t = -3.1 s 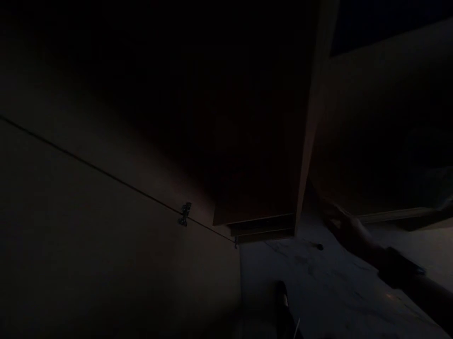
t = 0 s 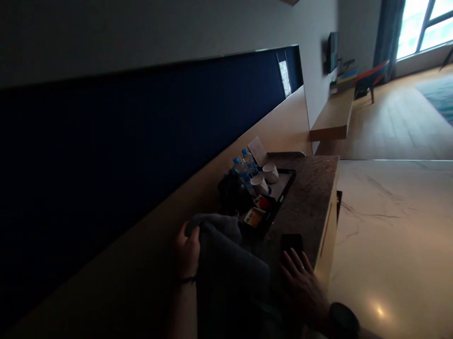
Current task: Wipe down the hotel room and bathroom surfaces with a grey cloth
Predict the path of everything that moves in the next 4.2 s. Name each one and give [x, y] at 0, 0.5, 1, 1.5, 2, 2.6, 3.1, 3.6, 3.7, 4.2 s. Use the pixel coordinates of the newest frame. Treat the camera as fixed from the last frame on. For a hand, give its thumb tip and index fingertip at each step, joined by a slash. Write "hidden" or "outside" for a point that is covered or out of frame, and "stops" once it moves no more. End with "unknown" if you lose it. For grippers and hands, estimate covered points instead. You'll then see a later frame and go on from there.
grey cloth: [223, 250] [268, 236] [289, 179] [286, 197] [255, 269] [255, 272] [278, 224] stops
black smartphone: [292, 250] [316, 209] [327, 176] [320, 163] stops
left hand: [197, 226]/[198, 222] [295, 253]/[288, 235] [308, 179]/[307, 175] [308, 210]/[299, 199] [268, 260]/[261, 263] [269, 258]/[261, 251] [265, 203]/[258, 197] [255, 204]/[258, 203] stops
right hand: [283, 290]/[277, 266] [321, 235]/[310, 221] [324, 189]/[320, 181] [319, 176]/[316, 170] [295, 185]/[285, 183] [266, 198]/[261, 204] [265, 199]/[265, 202] [264, 196]/[264, 197] [265, 198]/[265, 199] [259, 199]/[256, 202]

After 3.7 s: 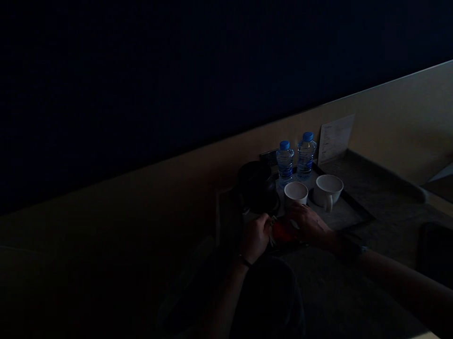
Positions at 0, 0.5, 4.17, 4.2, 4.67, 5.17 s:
grey cloth: [270, 292] [270, 292] [262, 255] [274, 250] [410, 169] [382, 189]
yellow sachet packets: [268, 232] [267, 233] hidden hidden [251, 233] [251, 233]
left hand: [269, 223]/[274, 227] [270, 223]/[274, 227] [266, 266]/[263, 230] [266, 266]/[263, 230] [376, 152]/[376, 134] [379, 186]/[373, 182]
right hand: [287, 224]/[285, 226] [278, 221]/[271, 222] [320, 215]/[319, 199] [326, 215]/[324, 199] outside/[445, 208] outside

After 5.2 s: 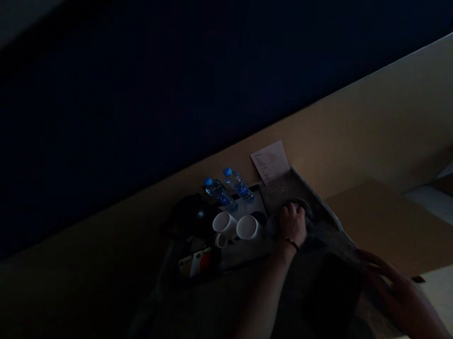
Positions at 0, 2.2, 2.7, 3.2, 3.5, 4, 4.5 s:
grey cloth: [304, 221] [305, 235] [305, 235] [305, 235] [305, 235] [308, 230] [300, 275]
black smartphone: [333, 294] [333, 294] [333, 294] [336, 299] [351, 291] [331, 301] [346, 298]
left hand: [299, 218]/[300, 212] [221, 194]/[216, 183] [241, 186]/[239, 171] [247, 184]/[244, 166] outside/[367, 315] [317, 260]/[314, 222] [307, 312]/[314, 295]

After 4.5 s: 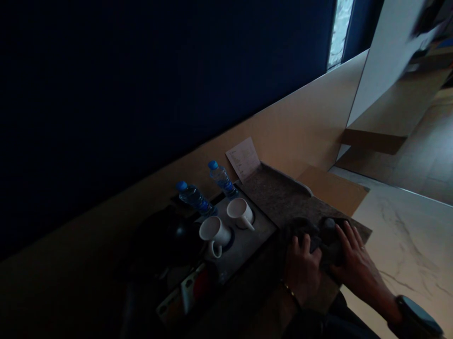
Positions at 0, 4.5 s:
grey cloth: [301, 243] outside
black smartphone: [335, 240] [328, 226]
left hand: [318, 267]/[317, 251] outside
right hand: [333, 256]/[336, 226] [402, 294]/[380, 286]

